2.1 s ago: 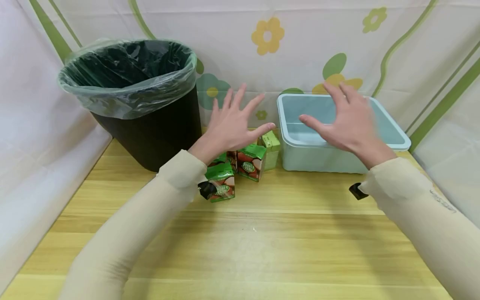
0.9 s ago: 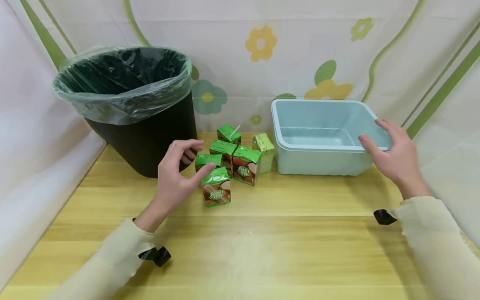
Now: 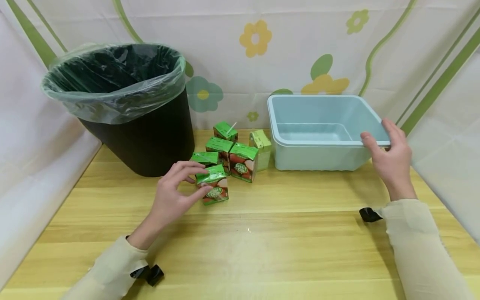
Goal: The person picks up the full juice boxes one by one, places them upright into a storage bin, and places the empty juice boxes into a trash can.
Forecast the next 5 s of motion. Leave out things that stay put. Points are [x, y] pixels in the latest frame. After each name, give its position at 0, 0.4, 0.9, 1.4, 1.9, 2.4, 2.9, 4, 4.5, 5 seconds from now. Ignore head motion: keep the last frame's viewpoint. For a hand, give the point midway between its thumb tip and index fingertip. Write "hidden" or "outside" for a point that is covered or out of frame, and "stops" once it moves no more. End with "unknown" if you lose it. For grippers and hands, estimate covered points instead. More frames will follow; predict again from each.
green and red juice box: [214, 186] [214, 186] [215, 185] [218, 181] [228, 173] [244, 147] [253, 121] [293, 99] [307, 106] [308, 118]
left hand: [208, 182] [211, 182] [211, 182] [214, 176] [222, 162] [237, 133] [246, 105] [289, 81] [305, 90] [312, 104]

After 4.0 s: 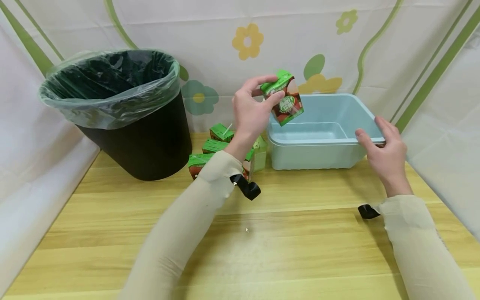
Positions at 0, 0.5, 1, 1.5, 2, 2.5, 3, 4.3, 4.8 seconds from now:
green and red juice box: [283, 99] [298, 106] [301, 118] [302, 126] [307, 130] [300, 131] stops
left hand: [281, 82] [298, 90] [306, 103] [306, 117] [306, 123] [307, 115] [302, 99] [243, 128] [239, 143]

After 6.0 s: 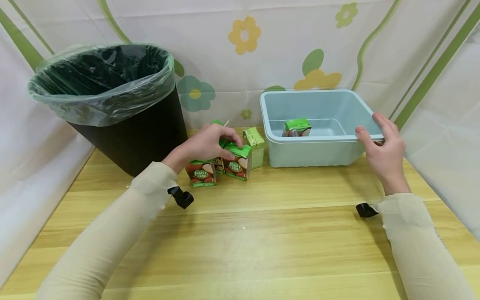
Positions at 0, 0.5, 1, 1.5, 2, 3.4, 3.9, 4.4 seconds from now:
green and red juice box: [238, 162] [238, 163] [238, 159] [242, 142] [250, 117] [284, 109] [296, 117] [300, 123]
left hand: [238, 154] [239, 154] [240, 150] [240, 130] [243, 99] [281, 92] [295, 100] [304, 110]

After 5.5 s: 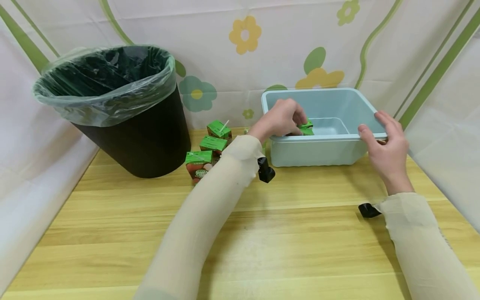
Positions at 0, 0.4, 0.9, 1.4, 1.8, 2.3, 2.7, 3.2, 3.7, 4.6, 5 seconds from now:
pale green and yellow juice box: [254, 150] [254, 150] [254, 150] [254, 150] [254, 150] [254, 150] [254, 150] [251, 151] [249, 153] [249, 142] [246, 128]
left hand: [306, 129] [305, 128] [298, 113] [284, 99] [264, 99] [253, 119] [252, 131] [249, 138] [251, 145] [251, 131] [247, 114]

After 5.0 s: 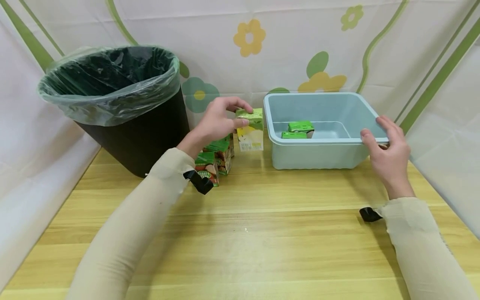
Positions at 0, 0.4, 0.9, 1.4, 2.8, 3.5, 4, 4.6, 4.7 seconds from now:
pale green and yellow juice box: [251, 130] [251, 110] [264, 90] [279, 88] [298, 110] [295, 117] [281, 122] stops
left hand: [250, 116] [248, 94] [258, 77] [274, 78] [298, 106] [295, 110] [297, 107] [278, 88] [267, 84]

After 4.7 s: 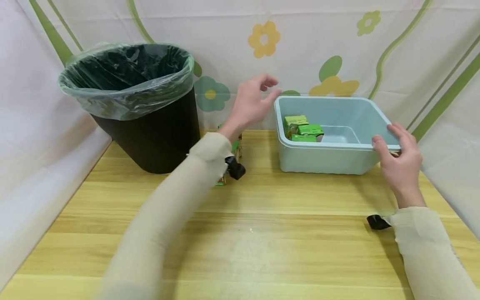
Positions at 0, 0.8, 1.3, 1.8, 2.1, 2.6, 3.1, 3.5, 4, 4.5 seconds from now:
green and red juice box: [221, 181] [221, 181] [221, 181] [221, 181] [221, 181] [221, 181] [208, 169] [206, 170] [201, 138] [196, 100]
left hand: [280, 86] [167, 67] [86, 71] [89, 82] [89, 84] stops
right hand: [388, 131] [377, 126] [315, 134] [258, 142] [238, 146] [213, 156] [209, 162] [206, 163] [210, 126] [216, 87]

